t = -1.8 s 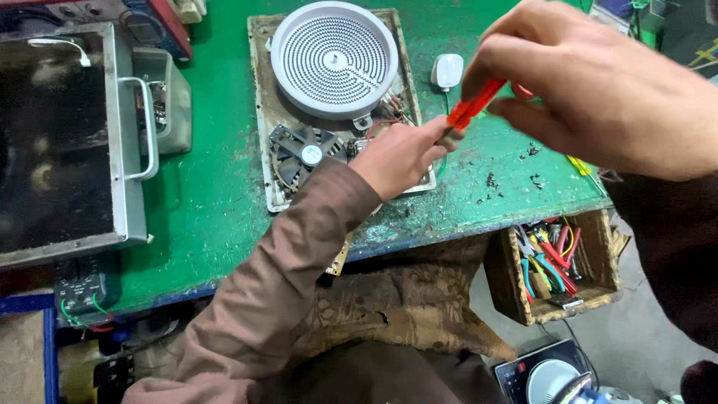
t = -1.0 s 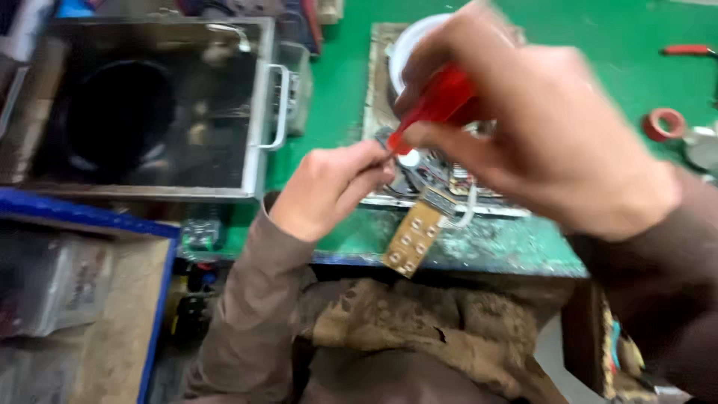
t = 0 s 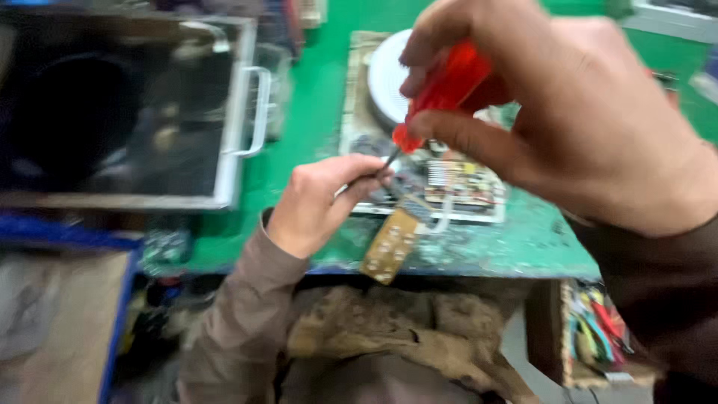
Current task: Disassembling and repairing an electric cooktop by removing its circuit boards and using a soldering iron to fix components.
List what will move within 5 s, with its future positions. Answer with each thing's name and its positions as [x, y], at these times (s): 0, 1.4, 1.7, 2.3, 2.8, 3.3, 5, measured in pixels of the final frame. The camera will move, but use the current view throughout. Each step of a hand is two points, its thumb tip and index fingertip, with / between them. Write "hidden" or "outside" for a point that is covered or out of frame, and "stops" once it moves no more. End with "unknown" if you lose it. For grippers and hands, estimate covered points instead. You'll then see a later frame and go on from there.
red-handled screwdriver: [417, 126] [548, 114] [561, 120] [557, 118] [560, 114] [586, 102] [705, 366]
left hand: [383, 184]/[390, 170] [509, 156]/[516, 153] [520, 155]/[535, 142] [540, 150]/[541, 134] [545, 155]/[532, 131] [545, 145]/[545, 136] [317, 218]/[336, 216]
right hand: [412, 125]/[430, 62] [547, 109]/[569, 65] [556, 109]/[613, 92] [595, 99]/[581, 96] [586, 113]/[598, 82] [605, 94]/[616, 57] outside

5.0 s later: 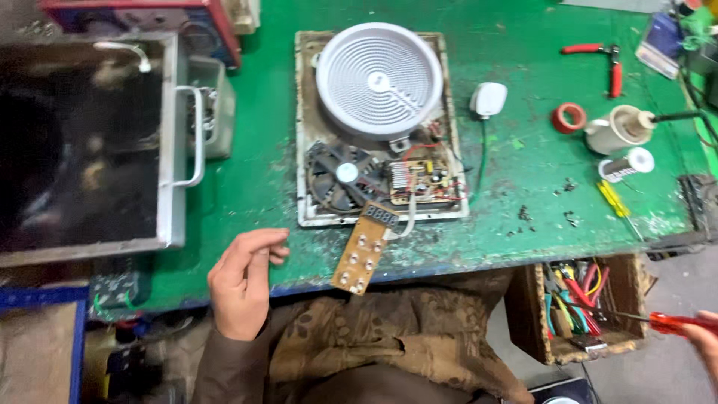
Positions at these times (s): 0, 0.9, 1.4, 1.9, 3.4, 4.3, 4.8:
red-handled screwdriver: [664, 323] [557, 323] [550, 306] [551, 300] hidden hidden [568, 311]
left hand: [262, 244]/[284, 237] [303, 241]/[305, 228] [309, 238]/[312, 224] [314, 242]/[317, 225] [323, 242]/[328, 230] [402, 222]/[402, 194] [432, 210]/[440, 191]
right hand: [684, 322]/[695, 311] [553, 340]/[573, 313] [541, 329]/[543, 308] [542, 324]/[543, 306] [466, 198]/[458, 187] [471, 190]/[460, 177] [470, 210]/[466, 193]

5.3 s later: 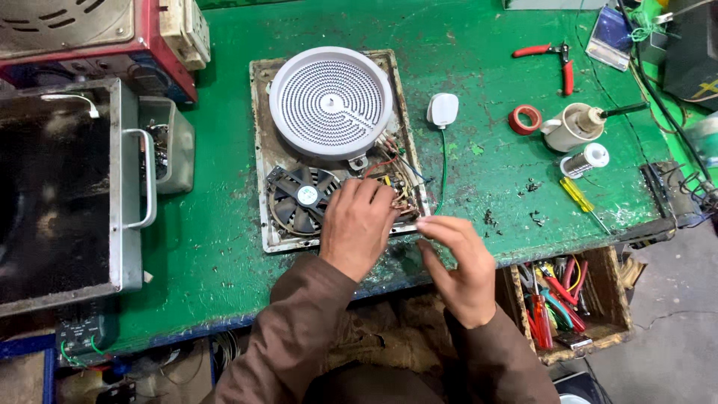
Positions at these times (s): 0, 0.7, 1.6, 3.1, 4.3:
green main circuit board: [387, 196] [378, 187] [369, 188] [370, 188] [371, 195]
left hand: [392, 216]/[389, 200] [380, 182]/[375, 178] [363, 184]/[346, 142] [363, 179]/[350, 137] [365, 192]/[352, 151]
right hand: [421, 243]/[416, 222] [395, 218]/[398, 188] [436, 201]/[439, 178] [427, 201]/[421, 185] [412, 198]/[404, 188]

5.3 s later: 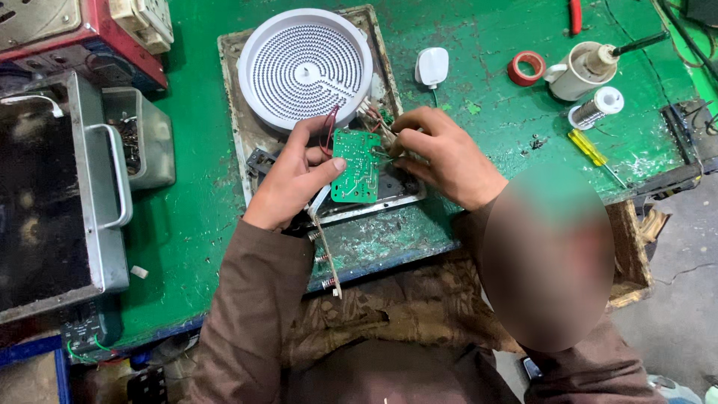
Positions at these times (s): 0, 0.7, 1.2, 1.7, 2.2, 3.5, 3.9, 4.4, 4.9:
green main circuit board: [355, 166] [357, 165] [368, 162] [371, 167] [367, 179] stops
brown display and button board: [328, 256] [328, 257] [335, 258] [310, 257] [310, 267] stops
red-handled wire cutters: [574, 13] [574, 13] [574, 13] [574, 13] [574, 13] [574, 13] [574, 13] [574, 13] outside
thin blue wire: [387, 127] [399, 132] [410, 116] [414, 117] [413, 125] [386, 117] [395, 137] [413, 140] [416, 126]
left hand: [340, 161]/[329, 120] [345, 162]/[331, 121] [362, 174]/[342, 126] [361, 146]/[373, 113] [349, 111]/[357, 98] [376, 102]/[373, 103] [375, 105]/[372, 104] [390, 126]/[398, 110] [419, 131]/[415, 127]
right hand: [399, 160]/[399, 150] [448, 158]/[443, 140] [434, 126]/[431, 118] [443, 128]/[439, 122] [440, 140]/[439, 141] [394, 138]/[394, 135] [407, 153]/[411, 150] [437, 156]/[437, 144] [513, 19]/outside

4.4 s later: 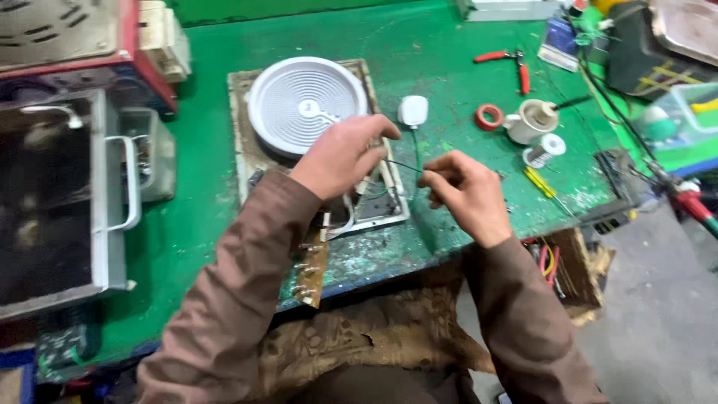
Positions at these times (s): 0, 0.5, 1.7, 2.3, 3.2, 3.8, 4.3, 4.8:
red-handled wire cutters: [510, 64] [506, 57] hidden [444, 170] [454, 169] [421, 166] stops
thin blue wire: [404, 165] [406, 153] [387, 120] [409, 129] [407, 145] [407, 146] [408, 147] [400, 127]
left hand: [385, 152]/[392, 139] [409, 156]/[406, 153] [390, 129]/[384, 119] [407, 138]/[413, 132] [404, 153]/[412, 146] [407, 158]/[411, 151] [408, 157]/[410, 151] [407, 151]/[409, 149]
right hand: [424, 178]/[424, 169] [480, 78]/[493, 64] unknown

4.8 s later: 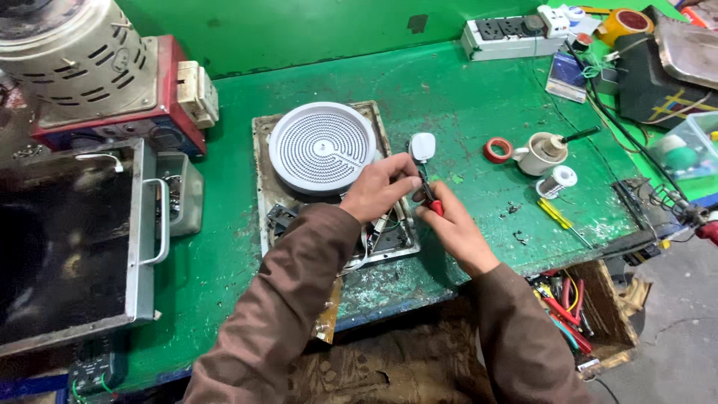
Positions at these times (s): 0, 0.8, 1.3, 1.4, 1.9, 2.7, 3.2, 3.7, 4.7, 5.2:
green main circuit board: [379, 228] [379, 228] [376, 216] [372, 220] [368, 215] [372, 207] [387, 201] [394, 200] [402, 210] [402, 219]
brown display and button board: [329, 307] [329, 307] [327, 304] [329, 303] [331, 291] [339, 298] [351, 280] [349, 289] [347, 306] [347, 306]
red-handled wire cutters: [431, 198] [448, 212] [452, 211] [452, 211] [453, 202] stops
thin blue wire: [411, 159] [390, 165] stops
left hand: [417, 181]/[419, 180] [397, 170]/[393, 153] [375, 226]/[363, 190] [369, 221]/[357, 189] [361, 212]/[347, 169] [368, 212]/[367, 172] [382, 209]/[356, 160] [393, 221]/[362, 164] [403, 231]/[372, 171] [396, 234]/[373, 180]
right hand: [419, 209]/[416, 197] [446, 223]/[450, 197] [434, 222]/[445, 199] [434, 221]/[445, 199] [439, 221]/[449, 200] [434, 218]/[437, 194] [427, 199]/[428, 179] [422, 206]/[425, 184] [426, 194]/[432, 174] [403, 218]/[408, 194]

